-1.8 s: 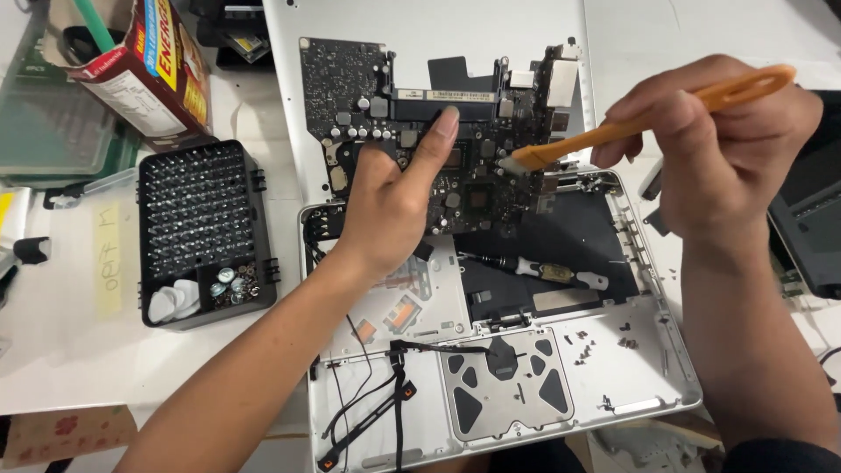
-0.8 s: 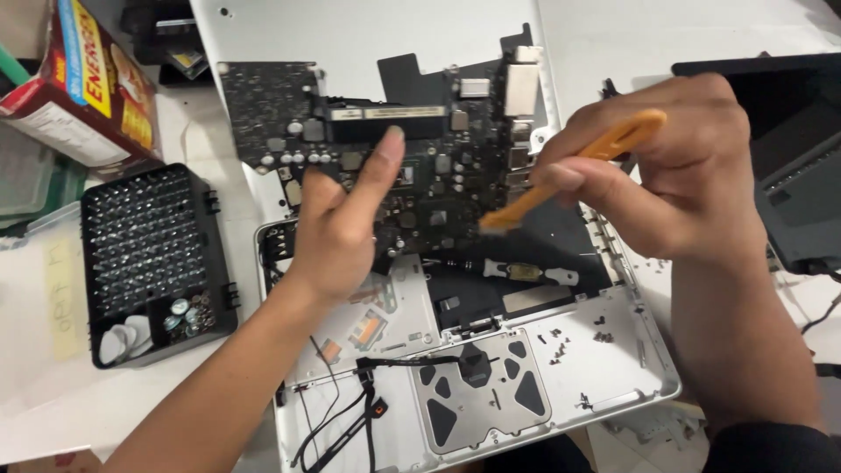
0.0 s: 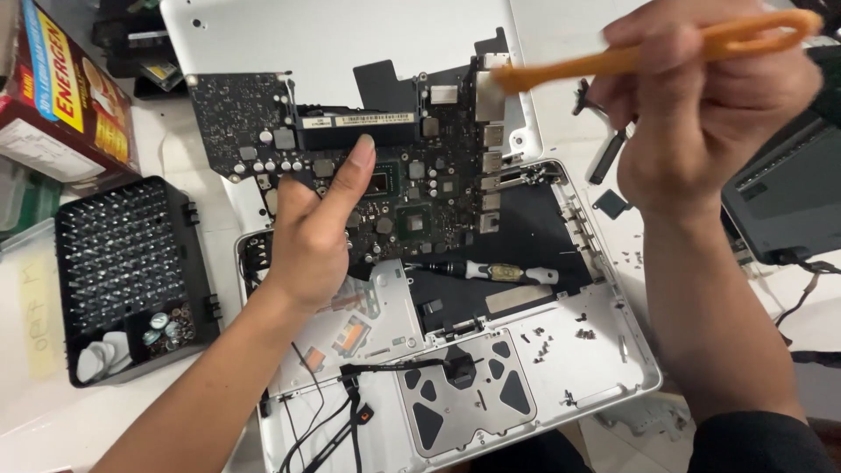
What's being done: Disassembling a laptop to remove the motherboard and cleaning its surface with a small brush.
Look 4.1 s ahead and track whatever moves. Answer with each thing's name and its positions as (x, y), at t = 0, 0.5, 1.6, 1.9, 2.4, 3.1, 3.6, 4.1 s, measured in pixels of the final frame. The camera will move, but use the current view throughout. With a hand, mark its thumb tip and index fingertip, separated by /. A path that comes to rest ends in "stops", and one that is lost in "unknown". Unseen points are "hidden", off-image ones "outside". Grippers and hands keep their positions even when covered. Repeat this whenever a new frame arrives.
small orange brush: (650, 56) (636, 42) (511, 165) (497, 171) (491, 166) (490, 164) (511, 155) (572, 118)
left hand: (369, 156)/(313, 248) (361, 152)/(315, 246) (374, 156)/(328, 242) (370, 153)/(327, 241) (365, 151)/(325, 241) (357, 146)/(318, 234) stops
right hand: (678, 34)/(615, 39) (680, 42)/(609, 50) (515, 161)/(483, 152) (507, 172)/(475, 161) (507, 168)/(468, 160) (503, 173)/(465, 158) (521, 149)/(481, 146) (579, 96)/(551, 135)

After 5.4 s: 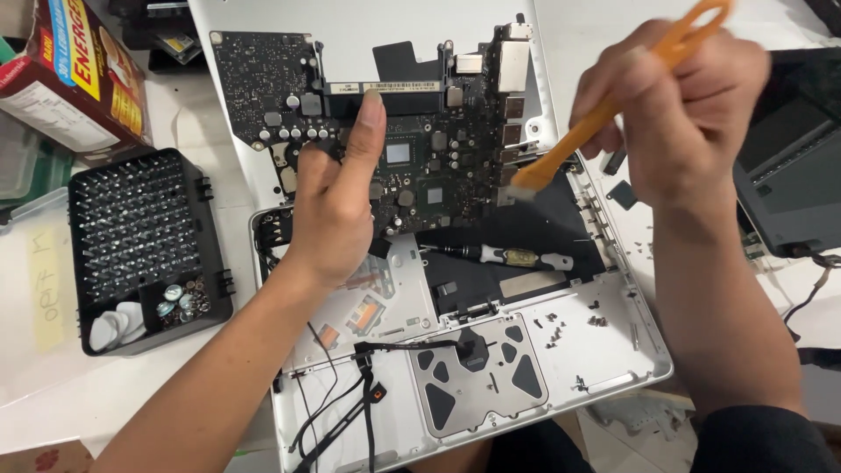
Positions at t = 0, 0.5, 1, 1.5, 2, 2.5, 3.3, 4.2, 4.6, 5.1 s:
black laptop motherboard: (376, 126) (381, 128) (379, 127) (401, 140) (418, 165) (422, 175) (404, 148) (372, 128) (361, 125) (356, 119)
small orange brush: (618, 100) (548, 146) (553, 142) (500, 116) (462, 132) (465, 157) (505, 153) (479, 175) (461, 200) (460, 223)
left hand: (375, 114)/(337, 206) (382, 117)/(341, 209) (377, 113)/(354, 211) (425, 140)/(370, 212) (461, 184)/(470, 181) (471, 197)/(428, 236) (444, 162)/(388, 224) (326, 129)/(385, 125) (321, 127)/(311, 87) (309, 137)/(300, 93)
right hand: (631, 60)/(587, 101) (530, 136)/(517, 145) (541, 124)/(527, 138) (518, 142)/(501, 122) (479, 155)/(459, 134) (481, 171)/(461, 162) (510, 166)/(494, 166) (477, 191)/(459, 187) (461, 212)/(444, 200) (455, 238)/(437, 227)

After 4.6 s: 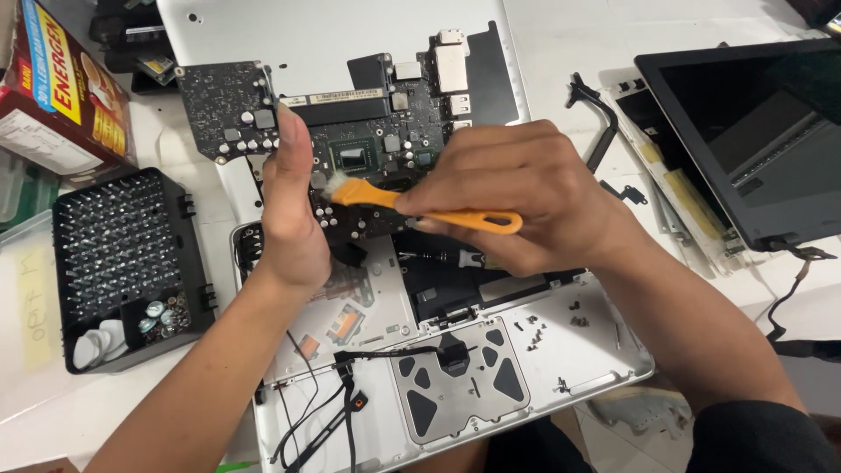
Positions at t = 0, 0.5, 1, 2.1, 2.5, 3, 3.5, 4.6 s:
black laptop motherboard: (332, 135) (329, 130) (328, 129) (312, 122) (315, 122) (313, 124) (316, 126) (339, 143)
small orange brush: (420, 205) (420, 228) (432, 208) (507, 152) (509, 138) (525, 125) (556, 83) (589, 44)
left hand: (288, 139)/(285, 100) (280, 149)/(274, 106) (282, 134)/(277, 91) (246, 120)/(241, 87) (249, 120)/(247, 87) (253, 120)/(247, 87) (259, 124)/(254, 89) (328, 135)/(343, 219)
right hand: (421, 217)/(404, 206) (417, 243)/(397, 233) (428, 223)/(411, 213) (488, 151)/(476, 170) (489, 141)/(477, 155) (506, 115)/(490, 141) (542, 64)/(512, 89) (602, 19)/(572, 41)

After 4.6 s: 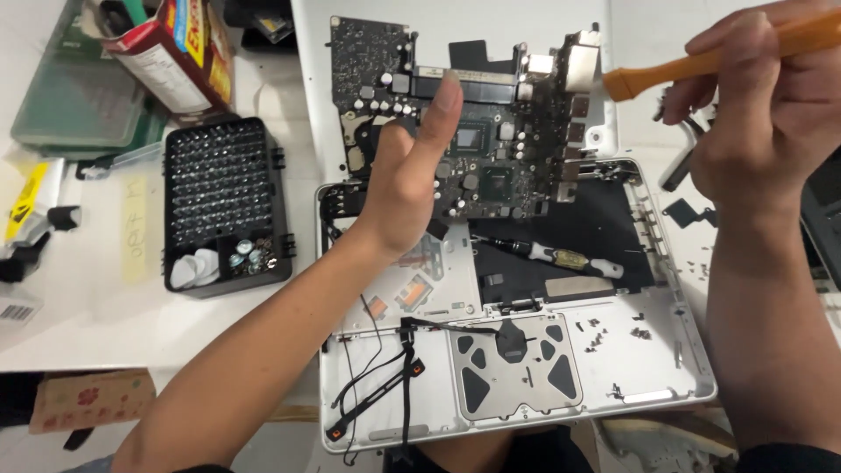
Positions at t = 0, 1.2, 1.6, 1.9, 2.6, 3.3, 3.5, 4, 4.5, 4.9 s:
black laptop motherboard: (460, 118) (471, 200) outside outside outside outside outside outside outside outside
small orange brush: (723, 55) outside outside outside outside outside outside outside outside outside
left hand: (458, 108)/(442, 193) (503, 184)/(362, 286) outside outside outside outside outside outside outside outside
right hand: (750, 30)/(700, 51) outside outside outside outside outside outside outside outside outside

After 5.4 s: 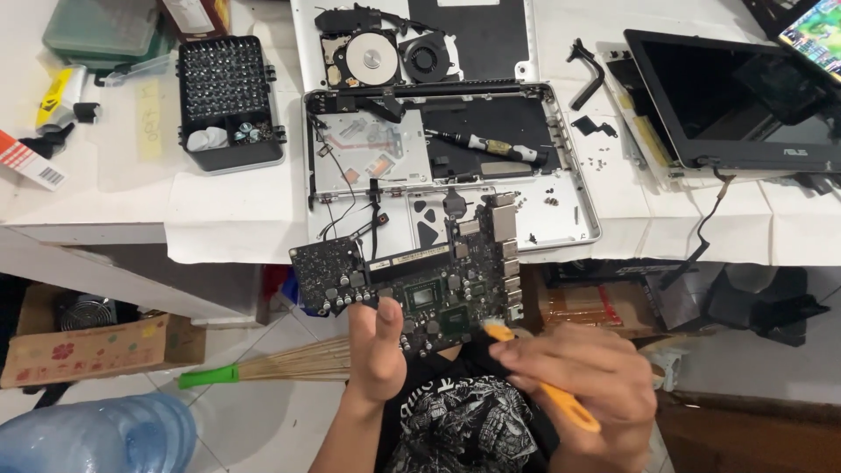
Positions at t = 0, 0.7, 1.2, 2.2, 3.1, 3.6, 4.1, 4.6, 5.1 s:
black laptop motherboard: (413, 280) (404, 272) (398, 266) (508, 294) (531, 320) (507, 302) (463, 293) (443, 283) (447, 286)
small orange brush: (540, 374) (537, 355) (517, 364) (539, 355) (534, 347) (543, 351) (542, 352) (553, 356) (568, 343)
left hand: (394, 303)/(376, 343) (387, 289)/(372, 334) (380, 285)/(369, 330) (469, 315)/(489, 341) (487, 353)/(538, 321) (448, 327)/(499, 329) (409, 316)/(428, 327) (390, 307)/(408, 317) (402, 311)/(410, 328)
right hand: (516, 374)/(506, 358) (507, 360)/(501, 349) (495, 376)/(480, 364) (509, 353)/(495, 338) (512, 349)/(497, 335) (524, 342)/(505, 334) (529, 340)/(509, 330) (538, 343)/(521, 327) (554, 335)/(532, 327)

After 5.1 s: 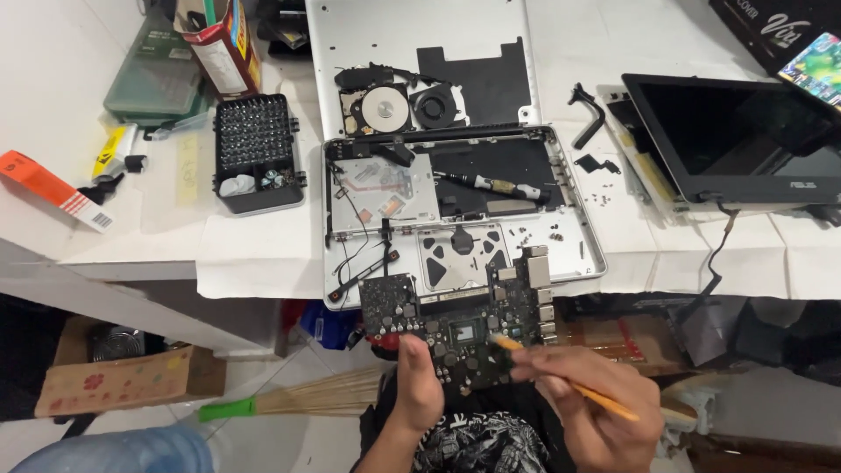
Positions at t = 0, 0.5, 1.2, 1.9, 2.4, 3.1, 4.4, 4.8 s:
black laptop motherboard: (456, 319) (448, 318) (444, 318) (469, 329) (476, 334) (501, 339) (450, 322) (544, 288)
small orange brush: (565, 377) (581, 372) (588, 370) (583, 351) (571, 367) (532, 388) (513, 358) hidden
left hand: (412, 344)/(420, 361) (403, 347)/(410, 366) (402, 347)/(406, 365) (436, 357)/(422, 387) (446, 361)/(431, 393) (469, 368)/(471, 400) (493, 375)/(490, 375) (563, 425)/(509, 301)
right hand: (550, 369)/(531, 360) (566, 369)/(552, 354) (576, 362)/(562, 348) (573, 358)/(560, 343) (564, 364)/(550, 352) (521, 385)/(504, 370) (484, 350)/(499, 316) (524, 339)/(517, 335)

